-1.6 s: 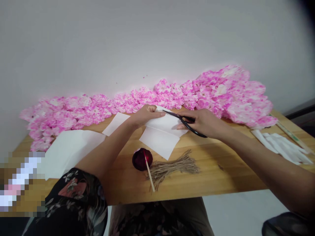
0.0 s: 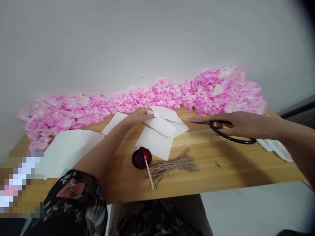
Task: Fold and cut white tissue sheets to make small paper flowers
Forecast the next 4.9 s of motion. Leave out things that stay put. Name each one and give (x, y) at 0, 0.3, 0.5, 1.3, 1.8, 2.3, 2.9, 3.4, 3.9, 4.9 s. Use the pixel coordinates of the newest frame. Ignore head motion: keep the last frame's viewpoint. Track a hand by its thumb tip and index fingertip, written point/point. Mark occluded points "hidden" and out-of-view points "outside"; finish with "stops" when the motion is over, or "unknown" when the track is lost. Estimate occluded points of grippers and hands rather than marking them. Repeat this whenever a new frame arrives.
black scissors: (217, 127) (222, 133) (216, 130) stops
white tissue piece: (160, 127) (156, 130) (152, 138) (144, 136) (145, 135) (144, 134) (142, 130) (146, 137) (145, 137) (155, 129)
left hand: (155, 117)/(154, 119) (152, 112)/(152, 119) (150, 113)/(151, 119) (141, 123)/(140, 130) (141, 123)/(140, 129) (134, 119)/(136, 121) (127, 139)/(132, 142) (122, 143)/(126, 148) (121, 140)/(126, 143) (150, 120)/(148, 121)
right hand: (209, 124)/(200, 119) (223, 133)/(217, 123) (205, 128)/(204, 122) (176, 110)/(178, 113) (180, 116)/(179, 119) (157, 125)/(158, 124) (150, 120)/(152, 122) (154, 130)/(155, 130) (156, 130)/(155, 129) (157, 119)/(155, 118)

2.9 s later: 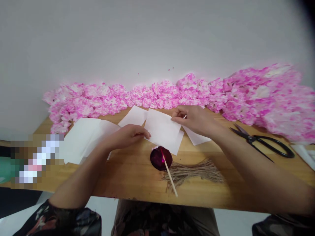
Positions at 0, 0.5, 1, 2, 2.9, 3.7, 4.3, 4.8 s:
white tissue piece: (163, 128) (165, 136) (164, 136) (177, 129) hidden (197, 127) (195, 127) (205, 114)
left hand: (145, 135)/(149, 140) (140, 139)/(143, 145) (140, 135)/(143, 140) (173, 118)/(170, 119) (172, 120)/(179, 121) (168, 118)/(174, 120) stops
right hand: (174, 119)/(175, 120) (175, 130)/(175, 130) (175, 130)/(174, 129) (181, 119)/(177, 117) unknown

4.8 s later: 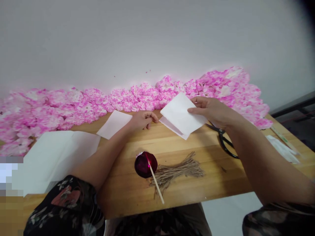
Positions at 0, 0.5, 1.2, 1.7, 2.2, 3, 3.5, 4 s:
white tissue piece: (183, 114) (178, 122) (166, 115) (159, 122) (160, 124) (172, 122) stops
small folded white tissue square: (114, 124) (114, 124) (114, 124) (114, 124) (114, 124) (131, 125) (124, 124) (117, 124)
left hand: (151, 121)/(157, 121) (150, 121)/(156, 121) (162, 115)/(161, 112) (156, 120)/(155, 115) (156, 117)/(154, 118) (129, 125)/(128, 125) unknown
right hand: (187, 112)/(186, 109) (181, 118)/(179, 113) (171, 113)/(168, 103) (167, 121)/(162, 116) (166, 120)/(164, 120) (180, 118)/(181, 117) stops

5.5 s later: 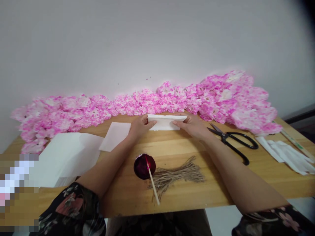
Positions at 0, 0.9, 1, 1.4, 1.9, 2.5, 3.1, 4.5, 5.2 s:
white tissue piece: (166, 123) (183, 122) (183, 122) (183, 121) (187, 121) stops
stack of white tissue sheets: (64, 157) (64, 157) (64, 157) (69, 153) (60, 147) (64, 150) (69, 148) (80, 157) (60, 151)
white tissue sheet: hidden hidden hidden hidden hidden (81, 140) (140, 125) (160, 127) (157, 132)
left hand: (157, 121)/(155, 120) (124, 113)/(124, 109) (105, 124)/(105, 122) (69, 177)/(90, 160) (57, 152)/(58, 148) (59, 162)/(66, 156) (45, 167)/(50, 161) (83, 139)/(88, 138) (46, 168)/(47, 168)
right hand: (172, 122)/(168, 118) (187, 119)/(195, 120) (189, 119)/(192, 120) (189, 119)/(191, 118) (143, 129)/(135, 110) (94, 128)/(89, 134) (153, 119)/(149, 120) (167, 122)/(177, 128) (167, 127)/(179, 134)

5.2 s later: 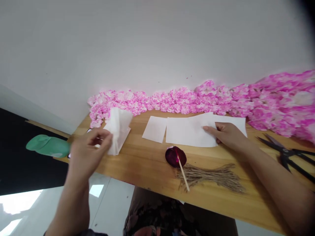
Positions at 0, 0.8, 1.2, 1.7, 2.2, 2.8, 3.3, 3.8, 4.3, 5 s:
black scissors: (290, 156) (290, 156) (290, 156) (290, 156) (304, 156) outside (226, 103) (224, 102) (227, 101) (231, 102)
stack of white tissue sheets: (117, 128) (111, 133) (114, 131) (110, 134) stops
white tissue sheet: (190, 130) (191, 130) (190, 130) (197, 125) (192, 125) (187, 124) (194, 106) (188, 108) (189, 110) (191, 107)
left hand: (112, 136)/(111, 137) (111, 138)/(110, 137) (115, 134)/(110, 132) (187, 120)/(187, 111) unknown
right hand: (203, 127)/(216, 137) (202, 127)/(216, 135) (204, 127)/(215, 135) (215, 123)/(215, 128) (301, 166)/(294, 154) outside (198, 100)/(202, 103) (200, 107)/(201, 96) (203, 108)/(203, 97) (207, 110)/(208, 108)

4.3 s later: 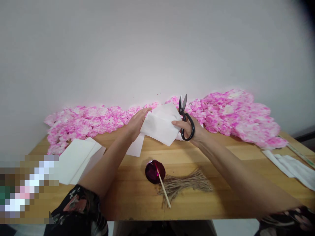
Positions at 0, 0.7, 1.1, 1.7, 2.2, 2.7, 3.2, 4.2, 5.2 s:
black scissors: (185, 120) (188, 119) (199, 114) (196, 118) (189, 118) (180, 132) (177, 133) (178, 128) (178, 129)
white tissue sheet: (161, 123) (163, 120) (161, 125) (167, 123) (166, 125) (144, 111) (144, 111) (148, 113) (150, 114)
left hand: (150, 110)/(152, 109) (153, 117)/(155, 112) (154, 121)/(156, 118) (162, 127)/(158, 117) (162, 125)/(163, 123) (138, 109)/(139, 104) (138, 109)/(139, 104) (143, 111)/(145, 105) (148, 113)/(146, 107)
right hand: (172, 121)/(171, 111) (175, 122)/(176, 120) (183, 116)/(188, 105) (180, 123)/(182, 110) (177, 121)/(180, 110) (178, 129)/(167, 133) (175, 128)/(165, 135) (175, 124)/(165, 130) (176, 124)/(167, 132)

